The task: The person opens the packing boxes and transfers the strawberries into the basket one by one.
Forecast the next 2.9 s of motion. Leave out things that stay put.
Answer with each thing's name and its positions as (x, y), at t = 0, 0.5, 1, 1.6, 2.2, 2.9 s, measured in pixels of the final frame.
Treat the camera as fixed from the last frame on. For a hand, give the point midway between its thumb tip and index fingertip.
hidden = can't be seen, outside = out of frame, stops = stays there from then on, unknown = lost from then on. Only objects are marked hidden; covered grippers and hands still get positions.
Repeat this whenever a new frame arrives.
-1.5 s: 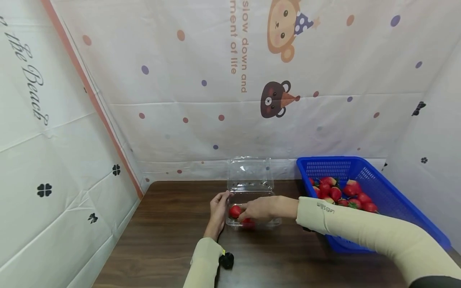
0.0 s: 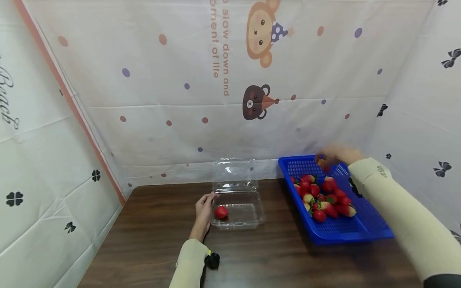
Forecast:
round red strawberry: (221, 213) (221, 213) (221, 213) (227, 217) (253, 174) hidden
right hand: (322, 167) (317, 186) unknown

